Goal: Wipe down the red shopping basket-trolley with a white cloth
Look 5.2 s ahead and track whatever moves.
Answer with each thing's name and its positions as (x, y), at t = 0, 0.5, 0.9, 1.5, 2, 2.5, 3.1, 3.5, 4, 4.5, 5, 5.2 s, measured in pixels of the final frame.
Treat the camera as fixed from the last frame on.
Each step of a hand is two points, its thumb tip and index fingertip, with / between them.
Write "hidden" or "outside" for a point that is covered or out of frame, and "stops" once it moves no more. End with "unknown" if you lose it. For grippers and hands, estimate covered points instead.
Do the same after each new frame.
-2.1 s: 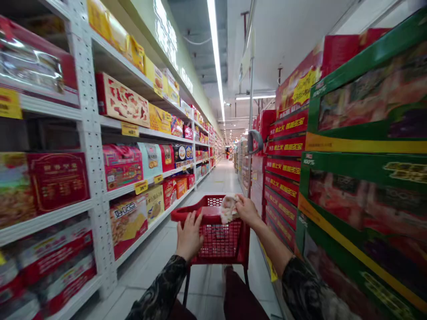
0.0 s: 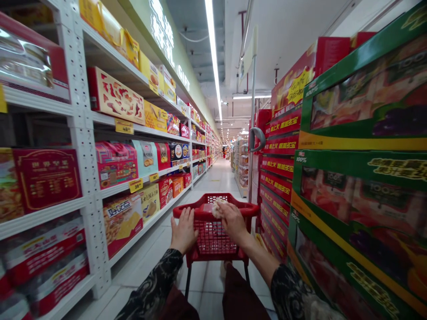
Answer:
red shopping basket-trolley: (216, 228) (218, 229) (218, 228) (218, 230) (220, 227) (223, 227) (221, 230) (221, 231) (219, 233) (224, 232) (218, 232) (216, 230)
white cloth: (217, 210) (231, 208) (241, 206) (229, 209) (221, 204) (215, 208) (220, 209) (207, 209) (209, 210) (219, 213) (235, 214) (207, 210)
left hand: (195, 228)/(194, 210) (198, 226)/(196, 209) (197, 223)/(199, 206) (196, 226)/(197, 209) (219, 210)/(219, 197) (212, 207)/(211, 205) (218, 209)/(218, 203) (206, 209)/(205, 205) (208, 209)/(208, 205) (217, 214)/(216, 207) (231, 217)/(230, 207) (205, 211)/(203, 205)
right hand: (224, 216)/(217, 202) (232, 214)/(228, 206) (244, 207)/(241, 204) (231, 212)/(228, 204) (220, 213)/(222, 196) (236, 211)/(235, 196) (238, 210)/(235, 197) (240, 212)/(236, 199) (238, 217)/(234, 203) (253, 208)/(251, 200) (241, 206)/(239, 197) (238, 209)/(235, 202)

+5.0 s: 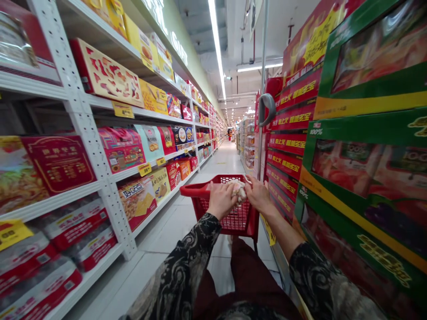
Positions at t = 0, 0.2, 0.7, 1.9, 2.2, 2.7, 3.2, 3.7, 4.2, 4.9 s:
white cloth: (240, 191) (212, 188) (223, 186) (222, 188) (227, 189) hidden hidden hidden hidden hidden
left hand: (237, 194)/(236, 184) (210, 189)/(208, 184) (221, 194)/(223, 184) (225, 189)/(224, 184) (227, 193)/(228, 186) (240, 194)/(241, 190) (237, 192)/(238, 189) (216, 190)/(216, 186) (198, 187)/(198, 185) (212, 189)/(212, 183)
right hand: (247, 183)/(244, 175) (243, 186)/(240, 180) (226, 192)/(223, 179) (240, 188)/(237, 181) (244, 190)/(240, 185) (251, 190)/(247, 182) (246, 192)/(242, 185) (243, 196)/(240, 187) stops

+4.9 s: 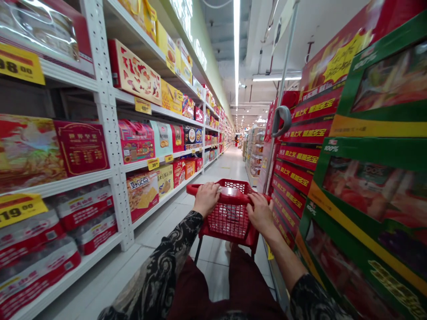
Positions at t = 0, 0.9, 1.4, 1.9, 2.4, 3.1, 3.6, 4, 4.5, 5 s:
red shopping basket-trolley: (228, 212) (229, 211) (230, 209) (231, 213) (231, 213) (228, 212) (224, 212) (222, 216) (220, 212) (217, 212)
white cloth: hidden (212, 189) (223, 192) (232, 196) (230, 198) (237, 198) (229, 194) (242, 201) (237, 200) (229, 201)
left hand: (220, 191)/(221, 186) (214, 190)/(214, 189) (223, 195)/(222, 192) (230, 199)/(230, 193) (229, 201)/(230, 196) (237, 201)/(239, 196) (230, 195)/(233, 193) (244, 202)/(244, 201) (238, 199)/(240, 197) (229, 199)/(232, 198)
right hand: (250, 203)/(248, 195) (251, 203)/(249, 193) (256, 195)/(255, 188) (245, 199)/(241, 192) (246, 200)/(241, 192) (252, 200)/(247, 191) (239, 196)/(236, 191) (252, 202)/(247, 196) (249, 201)/(243, 198) (247, 200)/(242, 199)

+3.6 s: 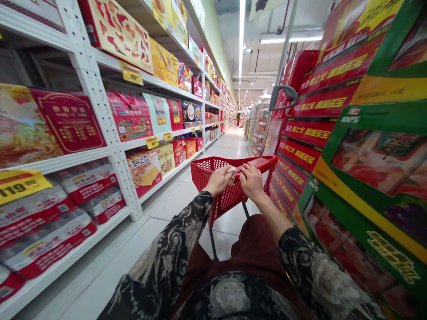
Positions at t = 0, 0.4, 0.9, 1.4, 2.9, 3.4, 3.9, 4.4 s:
red shopping basket-trolley: (225, 188) (223, 191) (221, 187) (218, 187) (217, 183) (216, 178) (217, 173) (219, 170)
white cloth: (231, 171) (244, 177) (239, 176) (230, 177) (225, 179) (221, 177) (214, 175) (204, 174)
left hand: (231, 171)/(234, 170) (246, 178)/(246, 177) (240, 175)/(242, 173) (231, 175)/(233, 174) (224, 178)/(227, 175) (219, 177)/(222, 173) (212, 176)/(215, 173) (204, 175)/(207, 172)
right hand: (241, 173)/(237, 168) (255, 178)/(250, 172) (252, 177)/(245, 174) (249, 176)/(244, 175) (243, 172)/(241, 173) (237, 177)/(233, 172) (241, 172)/(236, 168) (243, 170)/(238, 166)

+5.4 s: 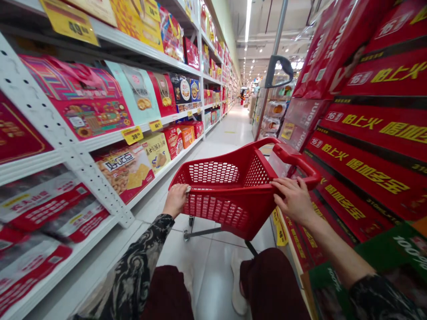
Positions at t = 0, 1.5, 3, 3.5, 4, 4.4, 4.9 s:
white cloth: (187, 189) (199, 187) (230, 188) (288, 168) (250, 180) (207, 198) (183, 208)
left hand: (186, 191)/(191, 188) (201, 188)/(205, 184) (229, 198)/(229, 180) (221, 198)/(221, 184) (209, 203)/(207, 186) (188, 213)/(177, 200) (177, 231)/(169, 215)
right hand: (276, 193)/(271, 183) (274, 190)/(268, 180) (232, 201)/(228, 185) (291, 172)/(288, 160) (253, 185)/(249, 178) (212, 201)/(206, 197) (183, 216)/(181, 213)

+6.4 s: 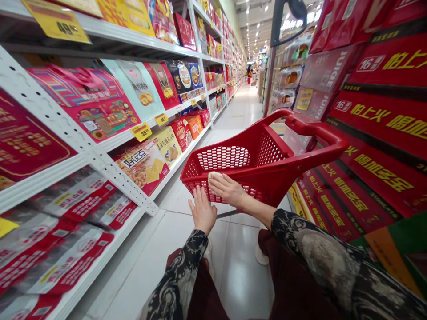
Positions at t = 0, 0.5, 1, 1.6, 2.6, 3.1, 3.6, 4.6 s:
white cloth: (213, 180) (223, 182) (236, 191) (252, 197) (273, 188) (280, 167) (252, 165) (231, 194)
left hand: (212, 206)/(204, 187) (219, 207)/(213, 187) (229, 210)/(224, 189) (242, 207)/(240, 187) (264, 210)/(266, 189) (256, 194)/(256, 174) (236, 194)/(231, 174) (216, 199)/(210, 181)
right hand: (217, 192)/(209, 187) (226, 196)/(219, 190) (240, 201)/(232, 196) (253, 205)/(247, 199) (276, 200)/(267, 193) (282, 177)/(272, 166) (253, 178)/(245, 169) (233, 204)/(227, 201)

